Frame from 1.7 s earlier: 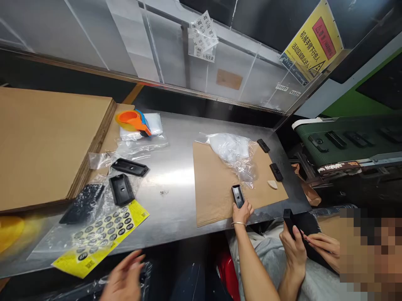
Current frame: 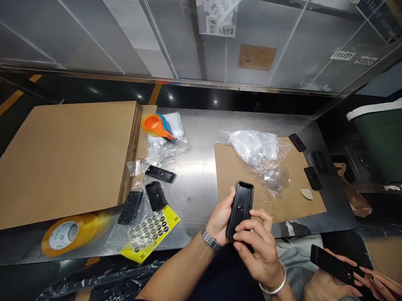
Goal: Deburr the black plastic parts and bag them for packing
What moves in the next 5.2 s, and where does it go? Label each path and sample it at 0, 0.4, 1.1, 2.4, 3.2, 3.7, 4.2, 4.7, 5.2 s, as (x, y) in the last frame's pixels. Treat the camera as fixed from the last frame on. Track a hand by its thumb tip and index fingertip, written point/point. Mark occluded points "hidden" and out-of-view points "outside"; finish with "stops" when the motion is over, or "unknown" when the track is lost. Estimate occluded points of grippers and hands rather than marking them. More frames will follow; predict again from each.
black plastic shell: (241, 211) (257, 212) (254, 211) (245, 190) (240, 187) (241, 188) (259, 186) (298, 187) (310, 185)
right hand: (239, 242)/(234, 242) (241, 247)/(235, 245) (242, 245)/(246, 248) (248, 231)/(245, 227) (249, 227)/(247, 219) (255, 223)/(251, 215) (251, 230)/(249, 223) (267, 230)/(266, 226) (274, 231)/(274, 220)

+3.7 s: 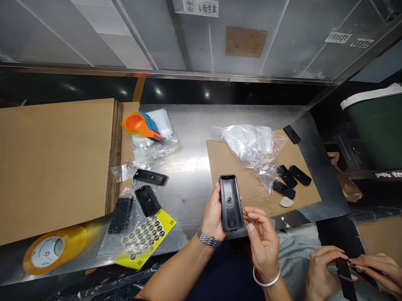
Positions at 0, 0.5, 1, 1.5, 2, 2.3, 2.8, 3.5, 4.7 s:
black plastic shell: (231, 202) (238, 202) (259, 199) (268, 195) (266, 194) (266, 194) (272, 199) (268, 199) (266, 199)
left hand: (220, 183)/(238, 189) (228, 183)/(242, 188) (249, 181)/(261, 188) (258, 179)/(267, 184) unknown
right hand: (252, 225)/(248, 217) (248, 233)/(245, 227) (265, 231)/(263, 227) (272, 230)/(272, 220) (271, 224)/(268, 217) (275, 223)/(272, 220) (286, 230)/(283, 229) (282, 231)/(278, 223) (278, 219)/(280, 210)

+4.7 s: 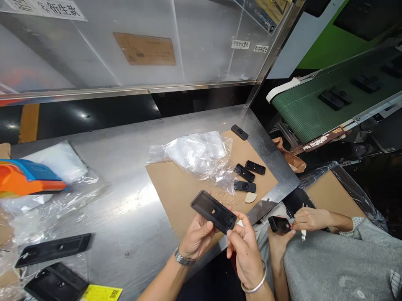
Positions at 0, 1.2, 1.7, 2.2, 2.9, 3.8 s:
black plastic shell: (214, 212) (208, 204) (211, 208) (215, 214) (214, 212) hidden
left hand: (214, 222)/(207, 193) (209, 210)/(204, 191) (219, 215)/(212, 200) (219, 220)/(214, 213) (217, 217)/(211, 212) unknown
right hand: (228, 229)/(232, 215) (231, 234)/(223, 225) (235, 249)/(227, 239) (241, 247)/(233, 237) (239, 242)/(231, 233) (235, 242)/(228, 233)

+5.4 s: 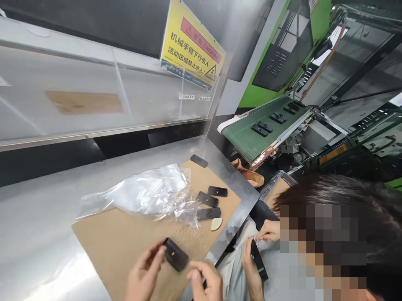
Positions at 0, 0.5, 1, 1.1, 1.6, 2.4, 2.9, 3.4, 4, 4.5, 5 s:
black plastic shell: (209, 214) (209, 214) (209, 214) (206, 214) (208, 212) (165, 283) (152, 286) outside (152, 272) (146, 295) (140, 281)
cream wedge-shaped sponge: (216, 223) (216, 223) (216, 223) hidden hidden hidden (167, 284) (158, 272) (155, 282) (168, 254) (154, 278)

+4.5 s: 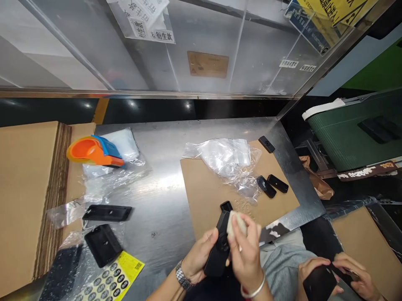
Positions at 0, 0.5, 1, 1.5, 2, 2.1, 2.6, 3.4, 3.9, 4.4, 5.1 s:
black plastic shell: (219, 245) (215, 230) (213, 232) (202, 208) (198, 203) stops
black plastic shell: (266, 186) (266, 186) (266, 186) (266, 186) (266, 185) (268, 187) (245, 214) (232, 225) (231, 239) (225, 259) (222, 238)
cream wedge-shaped sponge: (237, 224) (225, 236) (223, 250) (247, 227) (274, 194) (273, 198) (264, 225) (235, 248) (240, 237) (234, 228) (231, 242)
left hand: (220, 226)/(229, 238) (215, 214)/(222, 221) (215, 217)/(220, 220) (210, 204)/(207, 201) (220, 200)/(215, 190) (231, 201)/(229, 193) (254, 224)/(253, 208) (240, 239)/(241, 226) (235, 220)/(236, 226) (224, 225)/(231, 218) (222, 215)/(234, 231)
right hand: (235, 239)/(232, 218) (226, 249)/(225, 227) (223, 261)/(214, 244) (248, 228)/(255, 213) (272, 191)/(271, 190) (271, 193)/(271, 194) (268, 232)/(265, 217) (244, 259)/(240, 228) (235, 253)/(235, 229) (233, 246)/(228, 226) (233, 253)/(227, 234)

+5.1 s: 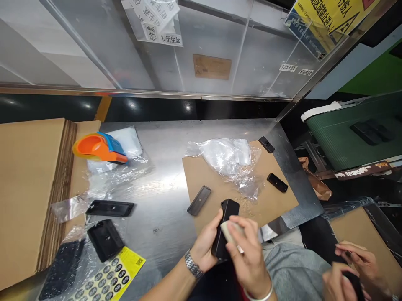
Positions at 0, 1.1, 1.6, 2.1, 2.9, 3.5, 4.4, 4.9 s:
black plastic shell: (225, 228) (220, 217) (215, 214) (211, 203) (205, 211) stops
black plastic shell: (278, 183) (278, 183) (278, 183) (278, 183) (238, 217) (230, 234) (232, 229) (228, 246)
cream wedge-shaped sponge: (232, 235) (227, 240) (245, 202) (249, 210) (255, 226) (248, 232) (243, 215) (244, 208)
left hand: (224, 208)/(235, 223) (217, 205)/(226, 208) (221, 223)/(215, 205) (213, 210)/(210, 199) (248, 222)/(247, 211) (242, 246)/(241, 233) (236, 208)/(239, 204) (231, 214)/(239, 225)
right hand: (235, 243)/(229, 224) (228, 253)/(217, 235) (246, 204)/(245, 194) (274, 191)/(274, 190) (260, 223)/(254, 211) (251, 237)/(246, 216) (245, 222)/(243, 204) (247, 217)/(241, 203)

